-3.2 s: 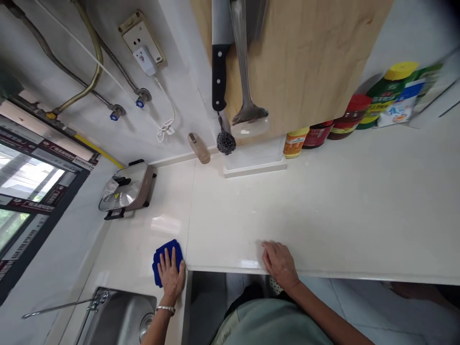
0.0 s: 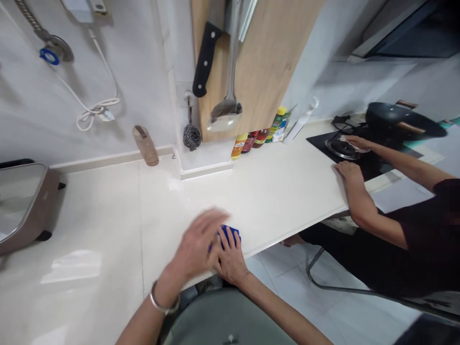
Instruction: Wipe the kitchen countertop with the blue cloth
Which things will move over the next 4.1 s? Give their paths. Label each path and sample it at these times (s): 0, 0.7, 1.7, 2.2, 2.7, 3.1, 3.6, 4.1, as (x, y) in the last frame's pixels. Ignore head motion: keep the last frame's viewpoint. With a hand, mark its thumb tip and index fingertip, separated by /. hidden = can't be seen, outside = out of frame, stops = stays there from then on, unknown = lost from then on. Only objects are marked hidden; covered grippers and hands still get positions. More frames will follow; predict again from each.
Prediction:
blue cloth: hidden (296, 206) (196, 205) (196, 205) (196, 203) (208, 208) (210, 200) (210, 200)
left hand: (210, 251)/(211, 232) (145, 221)/(133, 212) (141, 221)/(130, 214) (146, 217)/(138, 210) (202, 212)/(201, 201) (224, 218)/(214, 205) (277, 195)/(269, 198) (325, 180)/(314, 185)

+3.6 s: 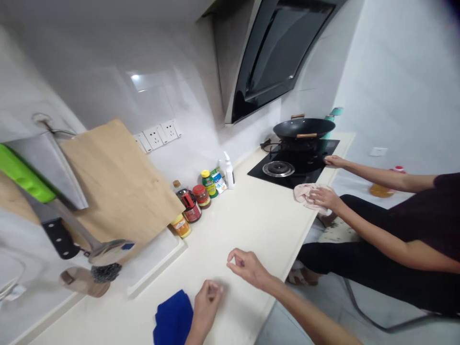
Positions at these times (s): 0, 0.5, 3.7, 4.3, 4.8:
blue cloth: (174, 320) (174, 320) (216, 229) outside outside
left hand: (221, 288)/(218, 293) (253, 248)/(249, 256) outside outside outside
right hand: (231, 266)/(230, 264) (247, 238)/(249, 241) (207, 235)/(208, 224) outside outside

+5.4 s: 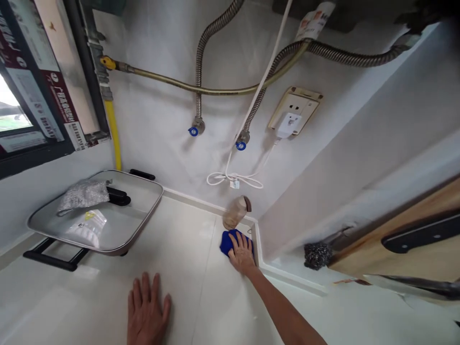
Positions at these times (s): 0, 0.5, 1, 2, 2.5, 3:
blue cloth: (236, 245) (242, 307) outside (323, 319) (276, 340) outside
right hand: (231, 252)/(230, 236) (240, 323)/(233, 292) outside (311, 318)/(318, 302) outside/(265, 317) outside

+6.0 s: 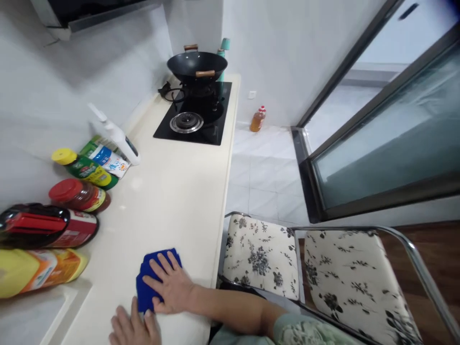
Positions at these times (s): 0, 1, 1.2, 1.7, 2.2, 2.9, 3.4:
blue cloth: (159, 280) (157, 204) (161, 193) (156, 175) (147, 199) (217, 281) (213, 334)
left hand: (148, 315)/(132, 300) (151, 327)/(129, 321) (154, 323)/(133, 318) (165, 312)/(144, 313) outside outside outside
right hand: (152, 305)/(144, 278) (161, 207)/(153, 199) (165, 196)/(157, 190) (159, 176)/(152, 171) (143, 212)/(136, 201) (226, 276)/(214, 293) (230, 324)/outside

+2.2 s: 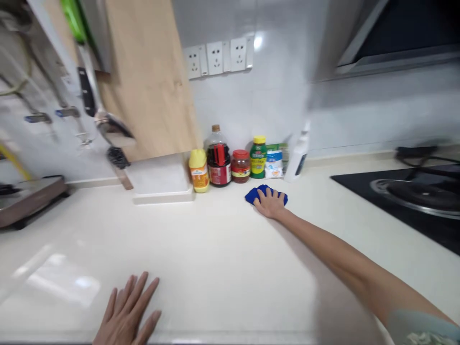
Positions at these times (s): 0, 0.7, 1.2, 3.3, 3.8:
blue cloth: (265, 197) (227, 332) (170, 336) outside (44, 332)
left hand: (150, 320)/(154, 285) (112, 330)/(117, 302) outside/(61, 312) outside/(76, 339) outside
right hand: (253, 200)/(258, 191) outside/(211, 327) outside/(150, 339) outside outside

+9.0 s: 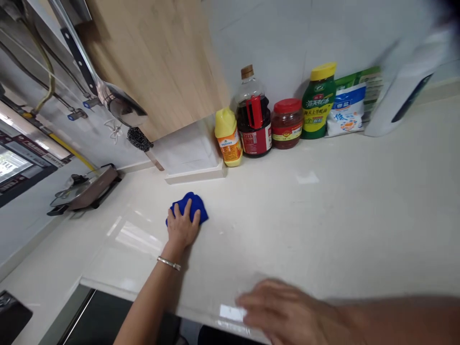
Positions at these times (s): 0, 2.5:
blue cloth: (187, 212) outside

